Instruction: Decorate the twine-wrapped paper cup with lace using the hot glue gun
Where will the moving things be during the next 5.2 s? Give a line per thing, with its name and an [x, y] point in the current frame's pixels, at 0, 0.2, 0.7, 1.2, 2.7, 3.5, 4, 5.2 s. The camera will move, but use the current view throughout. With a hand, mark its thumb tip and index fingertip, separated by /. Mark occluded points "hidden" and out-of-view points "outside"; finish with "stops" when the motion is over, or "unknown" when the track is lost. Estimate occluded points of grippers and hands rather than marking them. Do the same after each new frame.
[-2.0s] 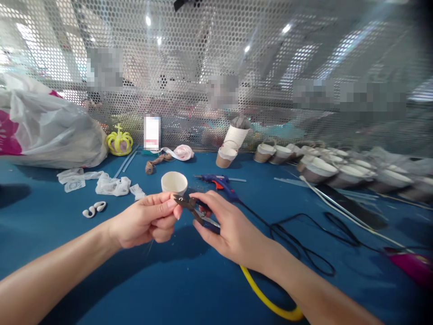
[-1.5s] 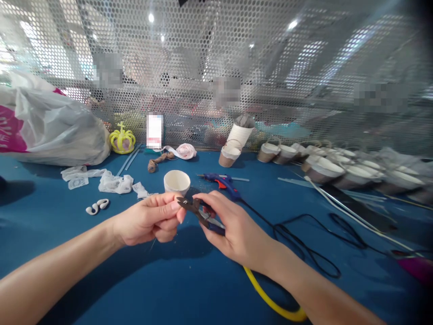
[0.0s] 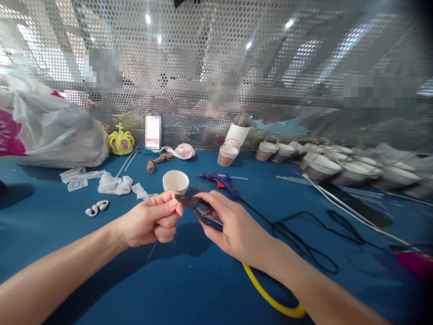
thin white wire strips: [154, 246] [154, 244] [153, 240] [159, 223] [168, 218] [156, 223] [171, 212] [170, 215]
left hand: [178, 201]/[176, 213] [178, 199]/[177, 211] [180, 194]/[178, 206] [181, 193]/[184, 203] [176, 198]/[170, 203] [173, 202]/[167, 207] [172, 204]/[172, 209] [175, 197]/[167, 204]
right hand: [205, 220]/[193, 202] [208, 220]/[193, 203] [203, 218]/[193, 198] [206, 213]/[194, 200] [200, 212]/[189, 204] [200, 215]/[186, 205] [199, 213]/[186, 205] [201, 210]/[190, 203]

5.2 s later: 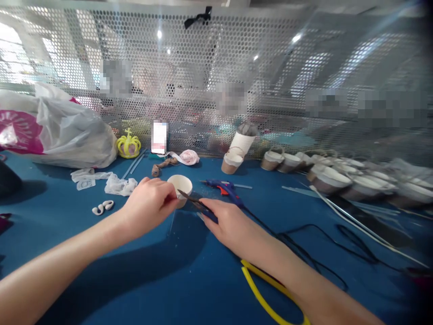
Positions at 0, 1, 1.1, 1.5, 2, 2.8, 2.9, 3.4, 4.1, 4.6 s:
left hand: [179, 199]/[171, 205] [182, 200]/[171, 208] [182, 200]/[170, 207] [177, 200]/[180, 214] [180, 198]/[176, 209] [177, 202]/[172, 212] [180, 206]/[171, 214] [180, 202]/[175, 211] [178, 204]/[175, 219] [180, 203]/[170, 213]
right hand: [203, 214]/[193, 206] [195, 216]/[186, 206] [195, 216]/[186, 210] [195, 217]/[183, 212] [197, 215]/[188, 210] [198, 216]/[185, 209] [198, 216]/[185, 209] [199, 212]/[187, 207] [200, 211]/[189, 209] [197, 213]/[193, 206]

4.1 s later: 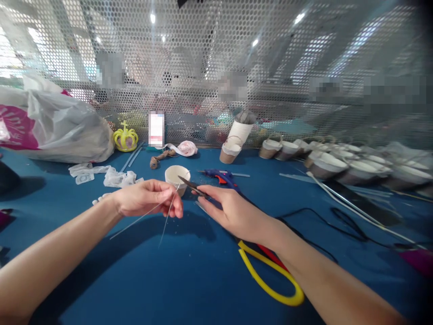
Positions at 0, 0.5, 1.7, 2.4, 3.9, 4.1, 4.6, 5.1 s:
dark-handled pliers: [198, 190] [198, 190] [193, 197] [195, 195] [195, 194] [193, 198] [193, 195] [194, 193]
thin white wire strips: [171, 200] [174, 202] hidden [177, 202] [173, 201] [174, 199] [176, 196] [180, 187]
left hand: [175, 191]/[173, 207] [178, 191]/[169, 201] [178, 192]/[167, 200] [183, 198]/[168, 202] [180, 194]/[168, 202] [181, 194]/[173, 202] [176, 192]/[177, 205] [179, 190]/[169, 199]
right hand: [198, 198]/[187, 197] [195, 200]/[191, 195] [192, 205]/[190, 204] [195, 204]/[188, 199] [193, 201]/[190, 200] [189, 206]/[185, 200] [191, 205]/[186, 209] [191, 201]/[187, 200]

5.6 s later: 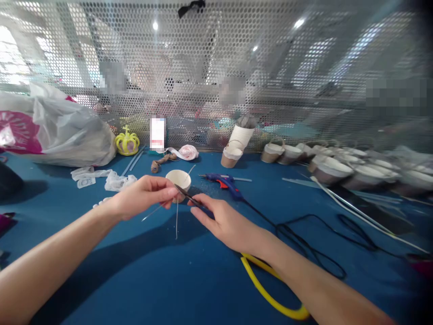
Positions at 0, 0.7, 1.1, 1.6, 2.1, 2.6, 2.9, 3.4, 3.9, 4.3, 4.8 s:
dark-handled pliers: [193, 200] [193, 200] [192, 198] [194, 197] [193, 200] [195, 197] [197, 194] [195, 196] [196, 195] [200, 191] [196, 195]
thin white wire strips: [180, 192] [186, 182] [183, 190] [181, 189] [184, 185] [183, 188] [185, 184] [185, 184] [184, 185] [188, 179] [186, 181]
left hand: [180, 191]/[174, 202] [178, 195]/[167, 202] [177, 193]/[179, 204] [182, 195]/[175, 204] [177, 196]/[166, 204] [184, 205]/[170, 213] [179, 196]/[171, 205] [177, 198]/[168, 207] [181, 208]/[173, 214] [181, 197]/[179, 208] [177, 200]/[168, 207]
right hand: [191, 208]/[184, 204] [193, 209]/[189, 205] [191, 208]/[186, 208] [192, 207]/[188, 208] [194, 208]/[191, 205] [194, 206]/[190, 206] [195, 203]/[192, 202] [195, 204]/[191, 202] [195, 204]/[190, 204] [197, 201]/[193, 201] [197, 202]/[194, 199]

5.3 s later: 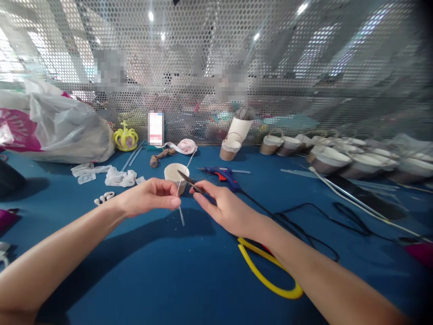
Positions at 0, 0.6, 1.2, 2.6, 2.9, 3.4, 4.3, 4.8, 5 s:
dark-handled pliers: [195, 185] [197, 181] [194, 187] [198, 184] [192, 194] [190, 193] [194, 190] [196, 184] [196, 187]
thin white wire strips: [184, 175] [187, 169] [184, 170] [186, 167] [185, 170] [184, 171] [189, 168] [191, 164] [191, 164]
left hand: [183, 202]/[171, 206] [174, 198]/[180, 204] [178, 196]/[169, 201] [178, 193]/[173, 199] [179, 193]/[174, 198] [172, 192]/[175, 203] [176, 186]/[173, 201] [178, 177]/[175, 195] [178, 183]/[171, 199]
right hand: [193, 194]/[190, 194] [194, 191]/[191, 193] [194, 194]/[192, 192] [195, 192]/[193, 190] [189, 203]/[185, 195] [189, 203]/[186, 204] [192, 199]/[188, 198] [195, 195]/[190, 193] [193, 196]/[190, 194]

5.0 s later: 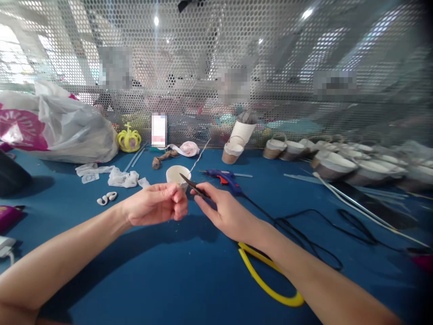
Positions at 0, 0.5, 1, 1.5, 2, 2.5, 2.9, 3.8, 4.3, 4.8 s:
left hand: [179, 186]/[172, 201] [180, 185]/[180, 197] [179, 189]/[167, 197] [184, 194]/[178, 207] [182, 186]/[180, 201] [183, 196]/[176, 209] [185, 191]/[178, 200] [179, 191]/[179, 203] [176, 195]/[170, 207] [181, 197]/[170, 206]
right hand: [194, 199]/[191, 197] [194, 197]/[190, 197] [195, 200]/[192, 195] [194, 200]/[188, 199] [194, 196]/[190, 197] [192, 200]/[190, 205] [192, 197]/[188, 198] [192, 202]/[185, 203] [191, 206]/[190, 211] [192, 204]/[188, 204]

